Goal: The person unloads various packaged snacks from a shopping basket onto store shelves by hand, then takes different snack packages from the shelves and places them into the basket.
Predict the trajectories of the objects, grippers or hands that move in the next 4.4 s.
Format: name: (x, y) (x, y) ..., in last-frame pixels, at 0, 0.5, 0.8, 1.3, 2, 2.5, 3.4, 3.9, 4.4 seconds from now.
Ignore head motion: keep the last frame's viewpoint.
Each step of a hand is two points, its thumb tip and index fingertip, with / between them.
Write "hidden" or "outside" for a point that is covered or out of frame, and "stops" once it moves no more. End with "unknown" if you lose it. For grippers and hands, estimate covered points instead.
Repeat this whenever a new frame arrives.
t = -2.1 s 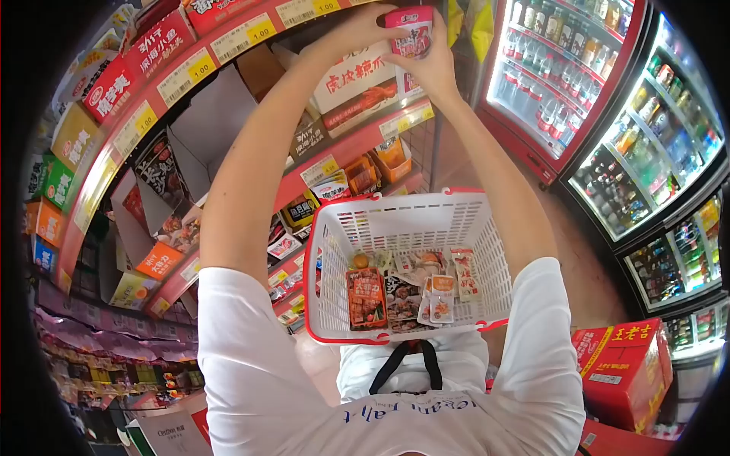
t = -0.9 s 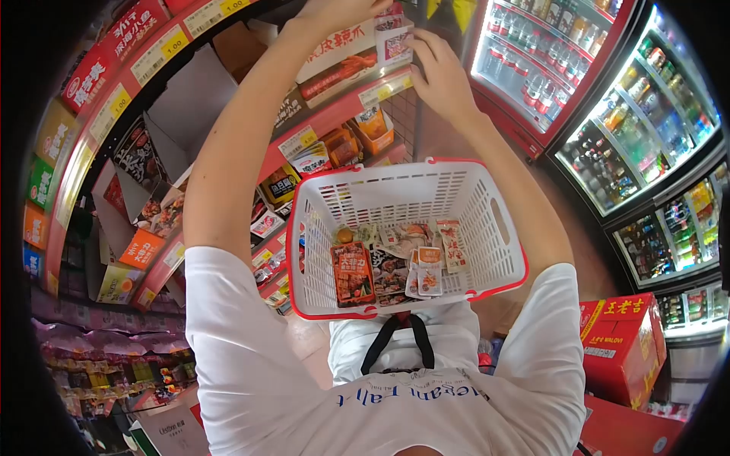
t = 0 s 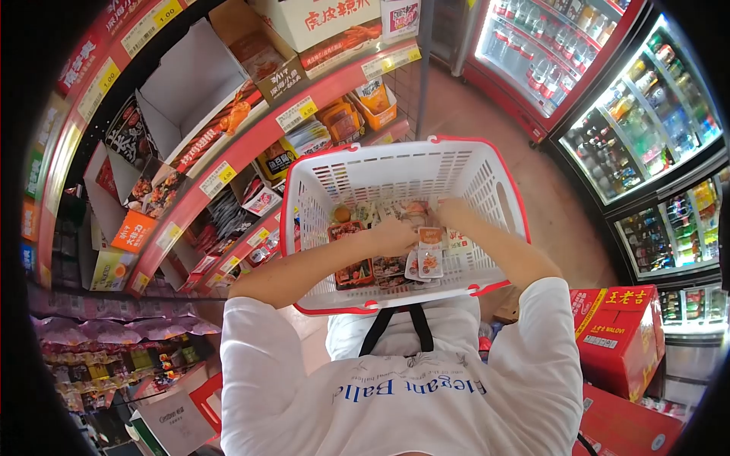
long cream and red snack packets: (459, 237) (454, 223) (451, 218) (395, 167) (404, 149) (296, 18) outside hidden hidden
left hand: (413, 246)/(410, 241) (406, 225)/(406, 219) (396, 197)/(397, 187) (385, 134)/(414, 162) (386, 141)/(394, 146) (301, 40)/(287, 26) outside outside (307, 1)/outside
right hand: (443, 219)/(444, 216) (434, 221)/(444, 209) (439, 211)/(444, 203) (405, 180)/(407, 159) (436, 143)/(424, 136) (398, 19)/(388, 21) outside outside outside

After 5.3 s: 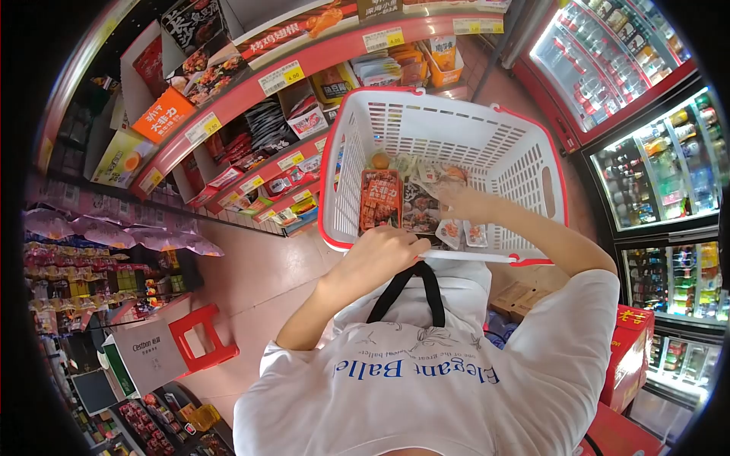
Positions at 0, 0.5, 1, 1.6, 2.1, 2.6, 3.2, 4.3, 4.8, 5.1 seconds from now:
small orange and white snack packets: (462, 233) (462, 233) (462, 233) (469, 252) (485, 245) (480, 244) (477, 244) (481, 201) outside outside
white shopping basket with red rim: (443, 180) (435, 190) (436, 198) (441, 194) stops
left hand: (415, 261)/(415, 251) (401, 288)/(404, 276) (408, 307)/(415, 295) (475, 248)/(457, 221) (469, 236)/(456, 233) (465, 240)/(455, 224) (474, 250)/(463, 235) (488, 222)/(478, 197) (421, 0)/outside outside
right hand: (464, 212)/(436, 212) (457, 227)/(441, 224) (466, 236)/(450, 229) (456, 228)/(448, 221) (496, 224)/(495, 219) (488, 226)/(480, 219) (484, 230)/(482, 219) (491, 219)/(470, 197) (445, 3)/outside outside

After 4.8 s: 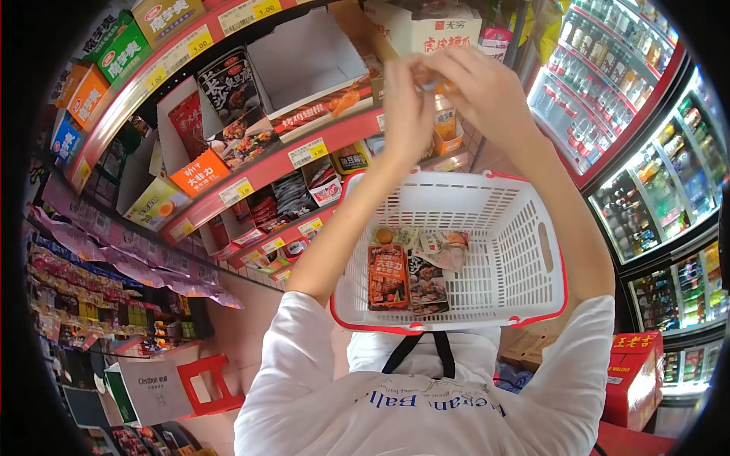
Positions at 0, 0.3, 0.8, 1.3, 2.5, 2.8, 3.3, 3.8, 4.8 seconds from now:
small orange and white snack packets: (425, 79) (380, 31) (380, 23) (385, 53) (379, 62) stops
white chicken wing snack pouches: (441, 249) (441, 249) (441, 249) (441, 249) (441, 249) (441, 249) (439, 248) (446, 252) (460, 260)
left hand: (425, 87)/(419, 61) (385, 39)/(379, 15) (369, 24)/(359, 9) (371, 48)/(376, 29) (394, 79)/(401, 66) (411, 170)/(419, 164) outside (506, 238)/(504, 236) (440, 258)/(442, 249)
right hand: (444, 92)/(430, 66) (395, 41)/(388, 18) (380, 22)/(381, 2) (394, 47)/(379, 25) (372, 74)/(371, 66) (427, 129)/(423, 117) (450, 254)/(450, 239) (454, 271)/(452, 245) (466, 265)/(463, 260)

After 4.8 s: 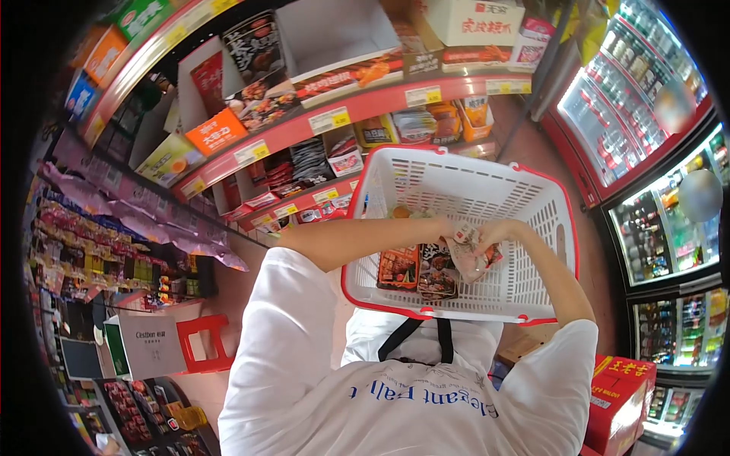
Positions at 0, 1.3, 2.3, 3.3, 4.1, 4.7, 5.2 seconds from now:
white chicken wing snack pouches: (472, 251) (326, 26) (351, 39) stops
black tofu snack packets: (438, 271) (438, 271) (438, 271) (436, 271) (462, 209) (457, 151) (262, 55)
left hand: (453, 245)/(456, 237) (312, 28)/(304, 22) (420, 124)/(431, 118) (434, 248)/(432, 240) (455, 208)/(457, 181) (452, 163)/(448, 145) (268, 68)/(249, 48)
right hand: (478, 257)/(475, 251) (332, 47)/outside (429, 146)/(425, 138) (445, 261)/(438, 237) (474, 193)/(468, 186) (460, 160)/(458, 141) (299, 55)/(293, 33)

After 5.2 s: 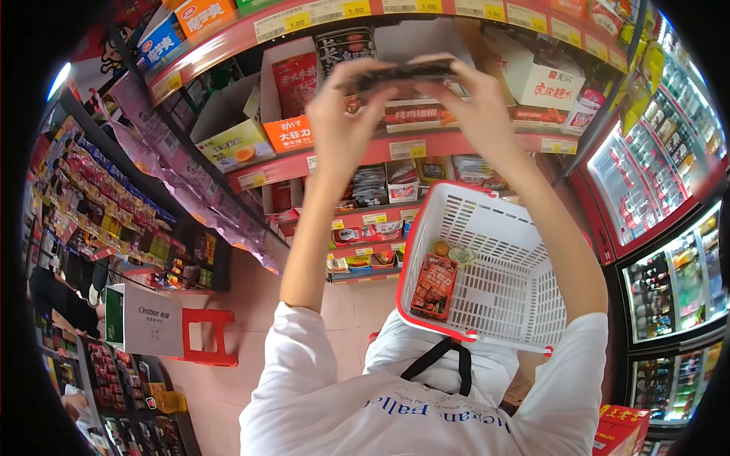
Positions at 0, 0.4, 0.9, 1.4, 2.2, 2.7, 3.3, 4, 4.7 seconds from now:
black tofu snack packets: (399, 76) (340, 54) (342, 50) (347, 69) (356, 68) (348, 63) stops
red-orange snack packets: (435, 287) (435, 287) (435, 287) (435, 287) (435, 287) (435, 287) (434, 295) (434, 298) (495, 251)
left hand: (392, 89)/(382, 64) (330, 69)/(318, 56) (332, 60)/(307, 42) (328, 72)/(311, 56) (335, 69)/(345, 61) (491, 218)/(505, 218) (449, 273)/(448, 270) (441, 267)/(449, 263) (480, 181)/(495, 200)
right hand: (423, 87)/(419, 64) (373, 61)/(361, 45) (370, 63)/(370, 53) (371, 77)/(378, 51) (410, 112)/(405, 104) (471, 244)/(470, 240) (449, 287)/(458, 280) (446, 290)/(442, 276) (499, 231)/(483, 222)

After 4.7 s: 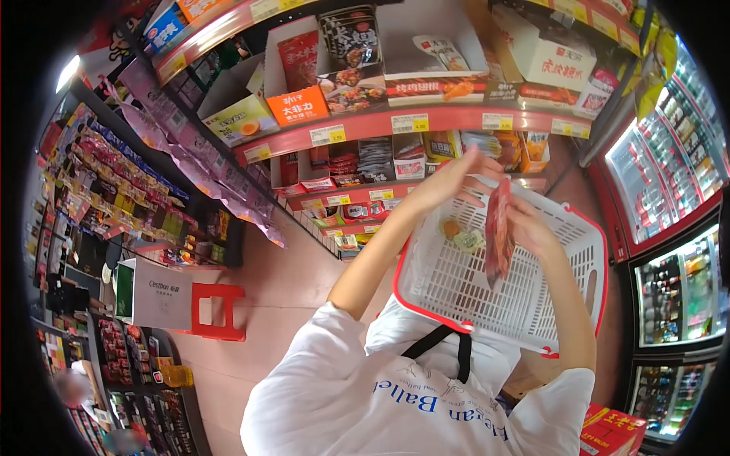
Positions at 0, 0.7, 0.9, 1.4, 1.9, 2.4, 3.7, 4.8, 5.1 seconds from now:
red-orange snack packets: (498, 231) (289, 58) (268, 56) (266, 58) (294, 55) (306, 65) (286, 61) stops
left hand: (480, 154)/(498, 177) (256, 76)/(249, 73) (240, 69)/(228, 65) (239, 73)/(229, 72) (268, 55)/(255, 45) (281, 62)/(279, 40) (471, 239)/(469, 235) (442, 228)/(442, 226) (438, 246)/(444, 243)
right hand: (502, 210)/(487, 200) (321, 59)/(316, 45) (292, 51)/(281, 39) (277, 55)/(273, 33) (306, 42)/(311, 16) (309, 59)/(313, 39) (463, 237)/(461, 227) (476, 252)/(477, 245) (477, 250)/(477, 243)

